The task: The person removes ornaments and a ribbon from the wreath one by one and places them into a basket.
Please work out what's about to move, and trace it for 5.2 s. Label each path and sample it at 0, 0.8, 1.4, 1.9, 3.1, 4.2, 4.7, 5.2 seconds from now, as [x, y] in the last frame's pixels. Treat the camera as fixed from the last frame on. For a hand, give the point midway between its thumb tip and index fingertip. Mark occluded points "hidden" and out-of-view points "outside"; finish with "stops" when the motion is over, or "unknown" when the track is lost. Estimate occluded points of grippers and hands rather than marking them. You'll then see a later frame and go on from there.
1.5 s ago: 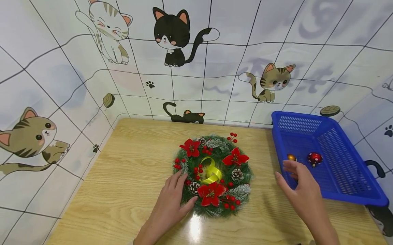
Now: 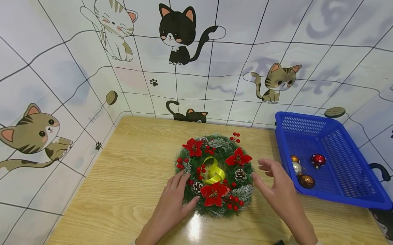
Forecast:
right hand: [257, 168] [246, 170] [237, 171] [234, 171] [221, 176] [218, 175] [216, 176] [216, 179]

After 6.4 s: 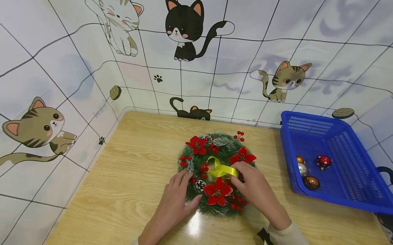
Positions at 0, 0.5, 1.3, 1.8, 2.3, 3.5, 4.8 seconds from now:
yellow satin ribbon: [221, 169] [226, 169] [237, 164] [243, 163] [253, 162] [266, 163] [262, 170]
right hand: [233, 176] [238, 174] [247, 168] [256, 163] [271, 160] [299, 159] [282, 173]

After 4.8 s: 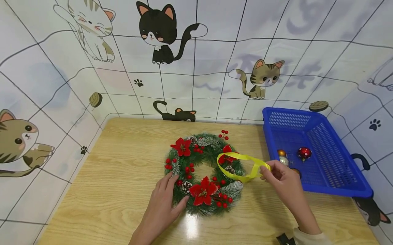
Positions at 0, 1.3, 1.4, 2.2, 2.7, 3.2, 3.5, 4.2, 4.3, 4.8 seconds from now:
yellow satin ribbon: [244, 166] [241, 168] [241, 168] [252, 163] [262, 161] [287, 160] [297, 158] [320, 154] [327, 159] [307, 158]
right hand: [263, 168] [248, 181] [249, 181] [268, 170] [286, 164] [303, 158] [314, 156] [341, 155] [341, 157] [326, 159]

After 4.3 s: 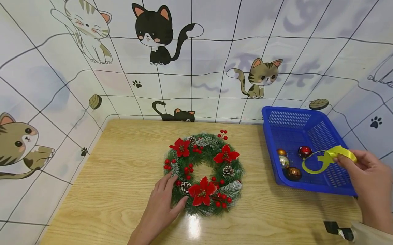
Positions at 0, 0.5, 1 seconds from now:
yellow satin ribbon: [327, 158] [307, 157] [297, 159]
right hand: [341, 155] [327, 158] [313, 161]

